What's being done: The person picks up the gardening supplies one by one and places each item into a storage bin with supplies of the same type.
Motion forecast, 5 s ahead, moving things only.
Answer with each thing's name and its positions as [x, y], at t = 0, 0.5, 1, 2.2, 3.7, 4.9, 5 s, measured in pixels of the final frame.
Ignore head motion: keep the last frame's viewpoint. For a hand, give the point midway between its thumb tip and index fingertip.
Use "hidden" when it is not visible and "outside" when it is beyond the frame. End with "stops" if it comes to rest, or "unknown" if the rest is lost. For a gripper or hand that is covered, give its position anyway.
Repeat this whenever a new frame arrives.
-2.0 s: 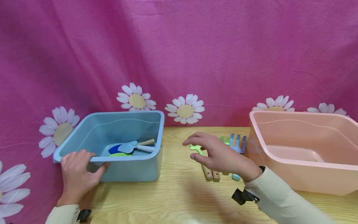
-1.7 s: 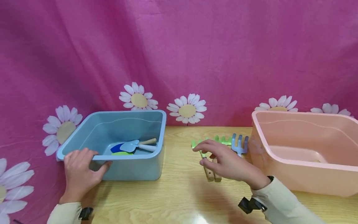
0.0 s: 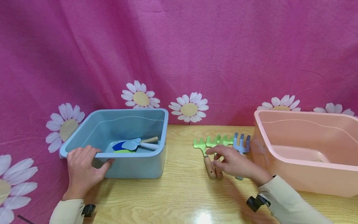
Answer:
right hand: [210, 156] [211, 157] [214, 156] [214, 158] [216, 152] [239, 142] [244, 141]

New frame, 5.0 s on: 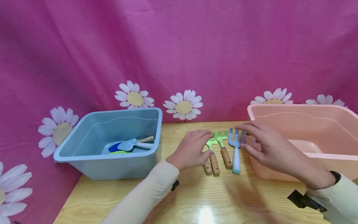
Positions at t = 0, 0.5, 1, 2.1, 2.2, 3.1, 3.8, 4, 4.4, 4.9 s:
green hand rake with wooden handle: [204, 159] [204, 159] [204, 159] [204, 159] [204, 159] [204, 159] [203, 154] [200, 153] [197, 150] [195, 149]
left hand: [214, 142] [223, 142] [234, 143] [233, 146] [233, 146] [219, 145] [205, 149] [202, 149] [198, 148] [198, 144]
right hand: [236, 136] [258, 134] [294, 137] [301, 155] [302, 155] [306, 158] stops

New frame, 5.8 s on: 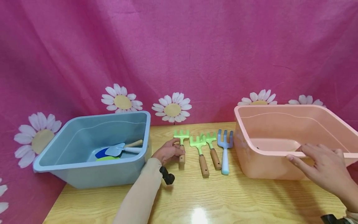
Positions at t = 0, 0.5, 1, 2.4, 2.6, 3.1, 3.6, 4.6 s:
green hand rake with wooden handle: [182, 146] [185, 132] [192, 129] [260, 115] [262, 119] [262, 120] [254, 143] [254, 143]
left hand: [185, 143] [188, 131] [195, 127] [260, 116] [264, 120] [264, 122] [257, 119] [222, 117]

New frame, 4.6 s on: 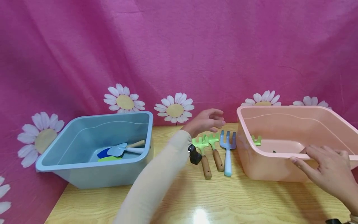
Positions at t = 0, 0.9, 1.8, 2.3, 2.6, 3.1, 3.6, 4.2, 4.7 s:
green hand rake with wooden handle: [204, 157] [204, 157] [204, 157] [203, 155] [201, 154] [200, 153] [199, 153] [197, 153] [193, 142]
left hand: [225, 118] [208, 137] [207, 151] [205, 154] [205, 149] [203, 149] [203, 150] [201, 150] [198, 138]

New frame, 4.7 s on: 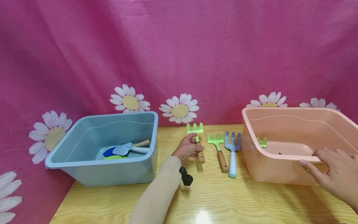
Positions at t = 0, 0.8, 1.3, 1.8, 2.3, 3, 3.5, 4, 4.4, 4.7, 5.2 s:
green hand rake with wooden handle: [198, 142] [206, 120] [225, 113] [260, 120] [263, 125] [273, 150] stops
left hand: [202, 139] [209, 118] [229, 114] [263, 120] [268, 125] [264, 124] [253, 122] [240, 121] [234, 124] [230, 133] [221, 145]

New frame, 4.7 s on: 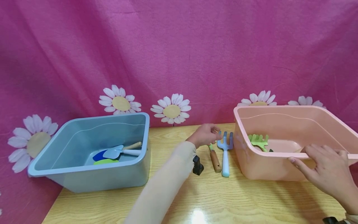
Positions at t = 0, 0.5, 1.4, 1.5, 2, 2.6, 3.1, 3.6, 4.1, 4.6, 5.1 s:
green hand rake with wooden handle: [213, 152] [213, 152] [211, 151] [210, 151] [204, 151] [201, 152] [200, 153] [199, 151] [194, 134] [195, 124] [202, 117]
left hand: [222, 133] [213, 144] [210, 153] [209, 155] [207, 150] [203, 150] [204, 150] [203, 149] [198, 133] [199, 122] [205, 116]

